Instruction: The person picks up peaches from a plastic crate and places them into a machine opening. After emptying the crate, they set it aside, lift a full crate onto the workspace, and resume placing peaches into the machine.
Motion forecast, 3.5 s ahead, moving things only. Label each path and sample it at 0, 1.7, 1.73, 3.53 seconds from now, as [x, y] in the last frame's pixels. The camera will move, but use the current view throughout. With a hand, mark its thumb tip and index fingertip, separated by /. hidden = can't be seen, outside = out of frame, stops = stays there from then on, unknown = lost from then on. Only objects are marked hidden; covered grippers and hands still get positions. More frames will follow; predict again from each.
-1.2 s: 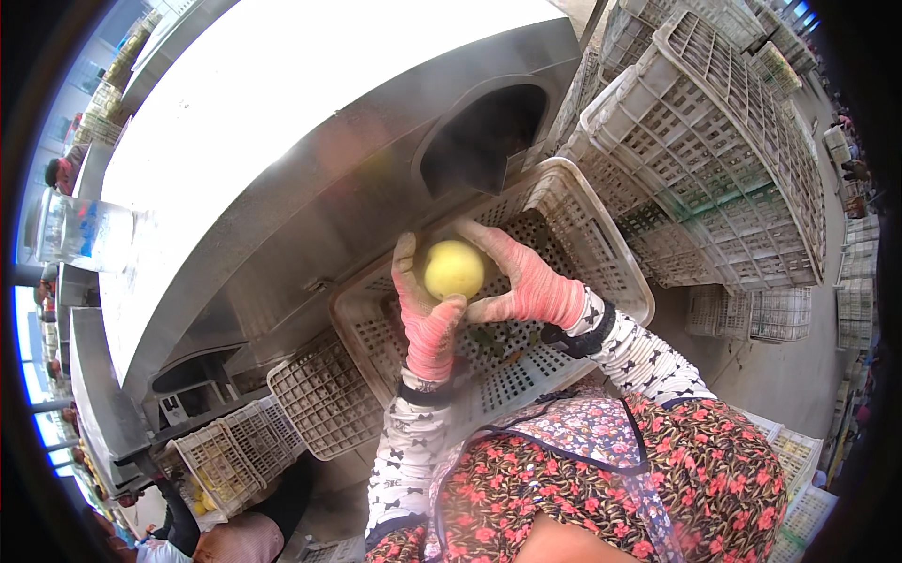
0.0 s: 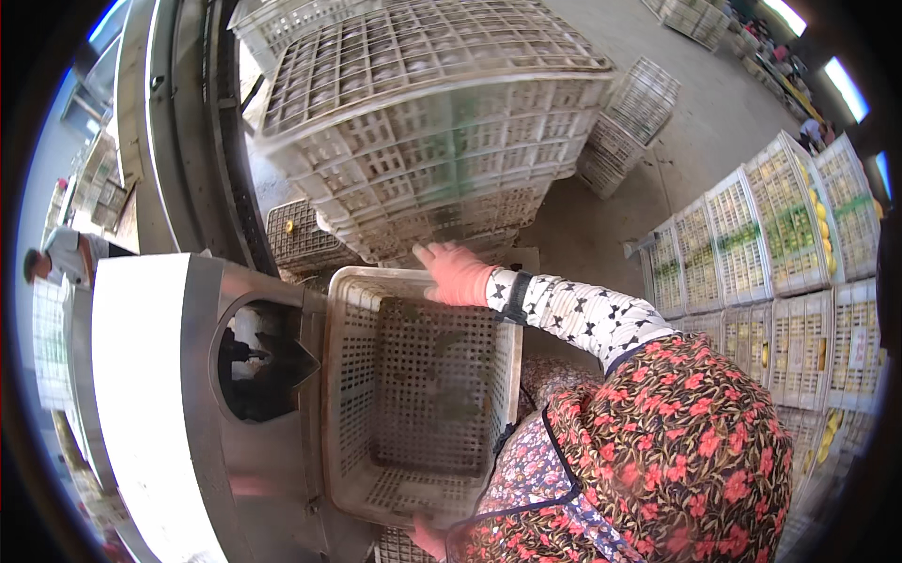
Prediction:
empty white plastic crate: [423, 394] [682, 223] [680, 212] hidden
left hand: [425, 508]/[407, 511] [486, 289]/[485, 288] [487, 286]/[486, 286] [834, 177]/[828, 175]
right hand: [429, 287]/[421, 253] [717, 202]/[720, 213] [717, 192]/[719, 202] unknown

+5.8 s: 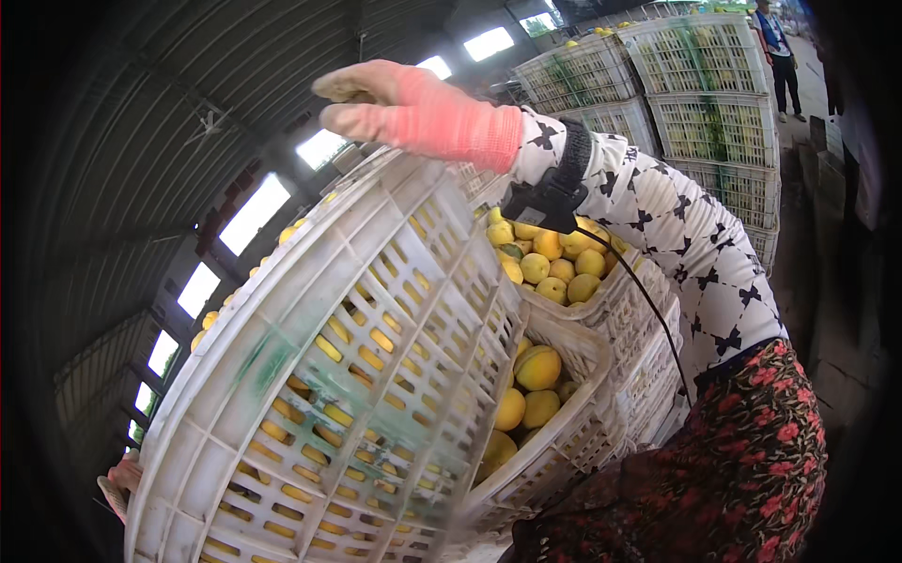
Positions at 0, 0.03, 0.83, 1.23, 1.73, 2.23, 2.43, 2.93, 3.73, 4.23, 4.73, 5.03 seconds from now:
white plastic crate of peaches: [331, 373] [327, 359] [337, 532] [341, 540] [258, 544] [229, 541] outside outside hidden hidden hidden hidden
right hand: [267, 214]/[256, 165] [334, 154]/[336, 137] [430, 2]/[428, 67] [467, 151]/[466, 174] [351, 285]/[354, 273] [302, 378]/[309, 293] [399, 497]/[379, 346] unknown

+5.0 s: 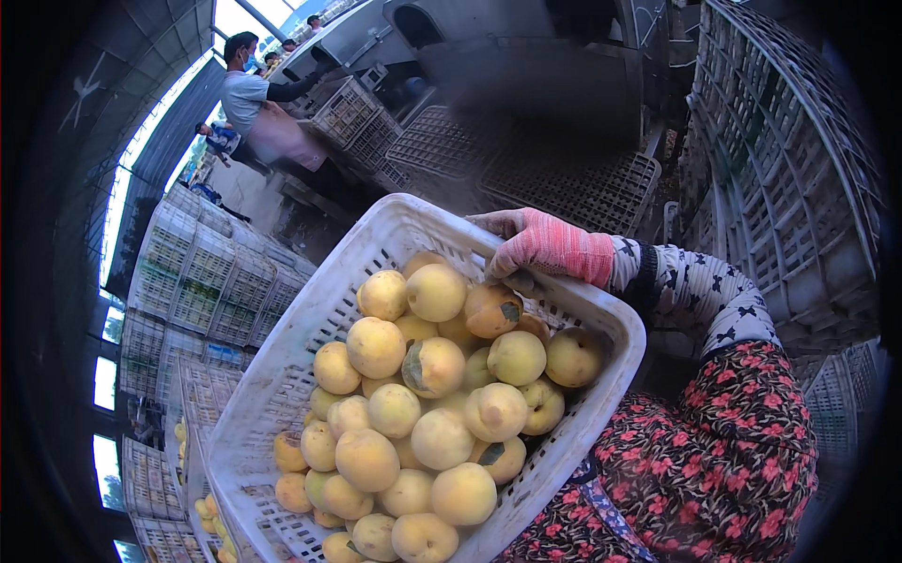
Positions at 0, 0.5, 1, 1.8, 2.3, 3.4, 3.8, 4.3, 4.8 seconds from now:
white plastic crate of peaches: [423, 401] [453, 262] [455, 208] [460, 206] [529, 157] [585, 145] stops
white plastic crate of peaches: [207, 397] [207, 397] [207, 397] [207, 397] [207, 397] [207, 397] [207, 397] [207, 397] [172, 401]
left hand: [208, 441]/[211, 412] [302, 196]/[312, 189] [319, 148]/[328, 145] [311, 160]/[323, 151] [425, 103]/[434, 88] [362, 191]/[371, 194] [279, 359]/[282, 357] [206, 407]/[201, 406] [179, 382]/[170, 391]
right hand: [496, 269]/[454, 232] [535, 163]/[519, 142] [524, 136]/[531, 124] [503, 163]/[527, 137] [582, 136]/[599, 127] [644, 125]/[650, 116] [377, 243]/[370, 235] [212, 358]/[203, 354] [173, 365]/[172, 366]

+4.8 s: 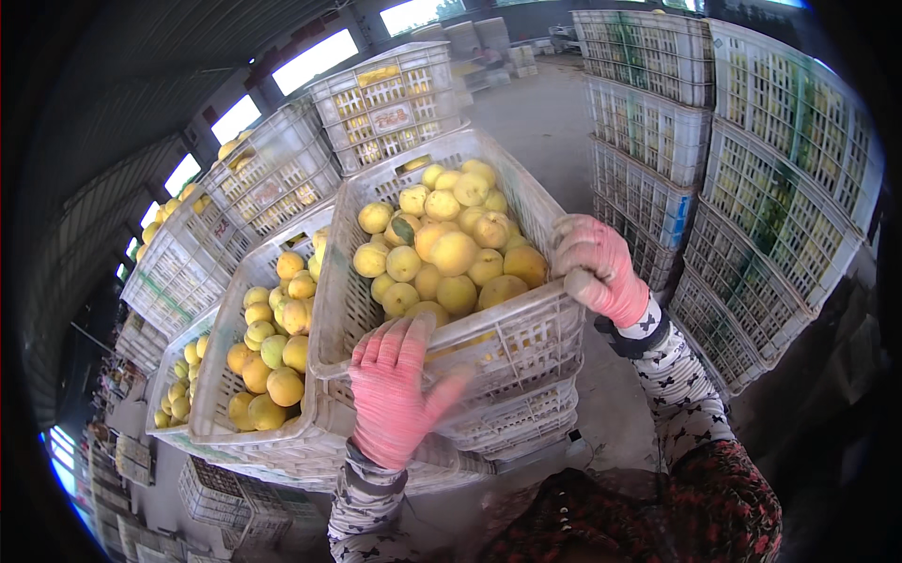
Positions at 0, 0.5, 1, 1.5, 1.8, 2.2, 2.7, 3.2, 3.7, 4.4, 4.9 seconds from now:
white plastic crate of peaches: [444, 260] [451, 267] [506, 284] [522, 302] [543, 340] [536, 339] [559, 327] [682, 439] outside hidden hidden
left hand: [456, 368]/[420, 321] [525, 326]/[477, 314] [645, 308]/[599, 293] [667, 324]/[645, 338] [661, 450]/[627, 481] [626, 501]/[531, 522] [637, 494]/[562, 501] outside unknown
right hand: [562, 290]/[565, 268] [600, 299]/[595, 258] [701, 253]/[673, 225] [691, 255]/[666, 239] [624, 146]/[589, 117] [565, 144]/[528, 152] [592, 147]/[578, 162] [748, 229]/[717, 231] [755, 502]/[721, 512] unknown

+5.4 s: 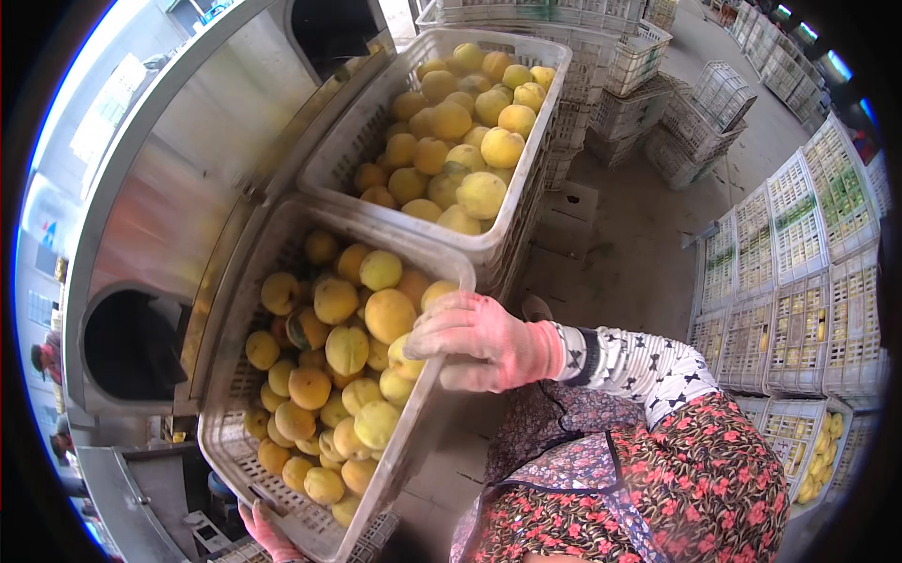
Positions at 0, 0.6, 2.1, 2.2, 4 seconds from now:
white plastic crate of peaches: [335, 380] [331, 405] [312, 401] stops
yellow peach: hidden [499, 72] outside outside hidden
left hand: [256, 499]/[249, 489] [263, 455]/[250, 479] outside outside outside/[393, 6]
right hand: [445, 365]/[422, 334] [511, 69]/[503, 61] outside outside [416, 4]/outside

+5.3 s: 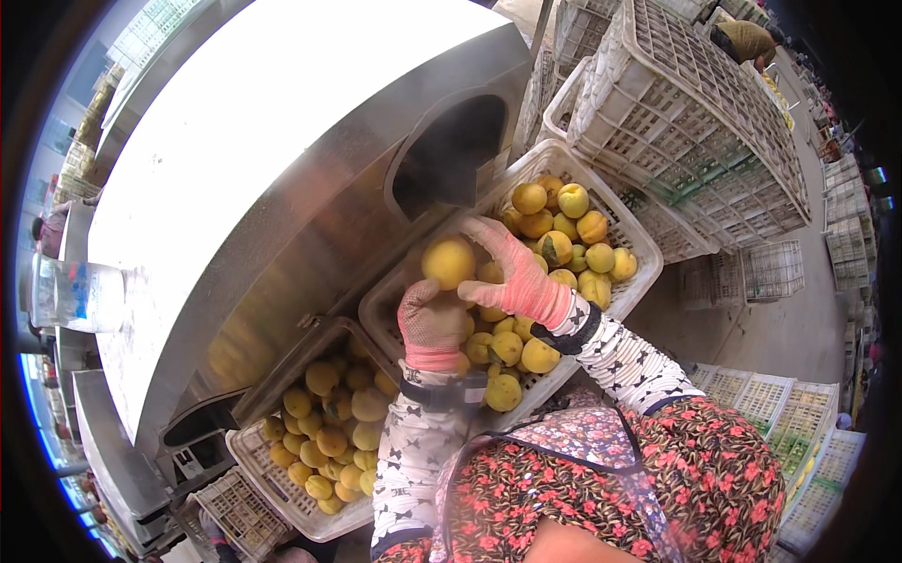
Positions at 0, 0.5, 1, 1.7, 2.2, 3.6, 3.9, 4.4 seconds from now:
yellow peach: [448, 262] [450, 166] hidden hidden hidden hidden hidden hidden
yellow peach: [528, 197] [528, 197] [526, 195] [497, 237] hidden hidden hidden hidden
orange-yellow peach: [540, 355] [540, 355] [537, 348] [484, 300] [447, 263] hidden hidden hidden
greenish-yellow peach: hidden hidden hidden hidden hidden [498, 330] [466, 335] [464, 304]
yellow peach: hidden hidden hidden hidden hidden [484, 276] [492, 273] [484, 224]
left hand: [433, 280]/[439, 253] [517, 299]/[508, 283] [535, 353]/[537, 316] [461, 247]/[477, 239] [428, 264]/[435, 246] [515, 362]/[502, 327] [455, 318]/[475, 305] [435, 273]/[461, 267]
right hand: [456, 296]/[462, 217] [440, 182]/[469, 144] [522, 208]/[531, 183] [495, 273]/[508, 193] [458, 273]/[471, 195] [486, 275]/[492, 256] [502, 285]/[501, 260] [467, 247]/[494, 180]

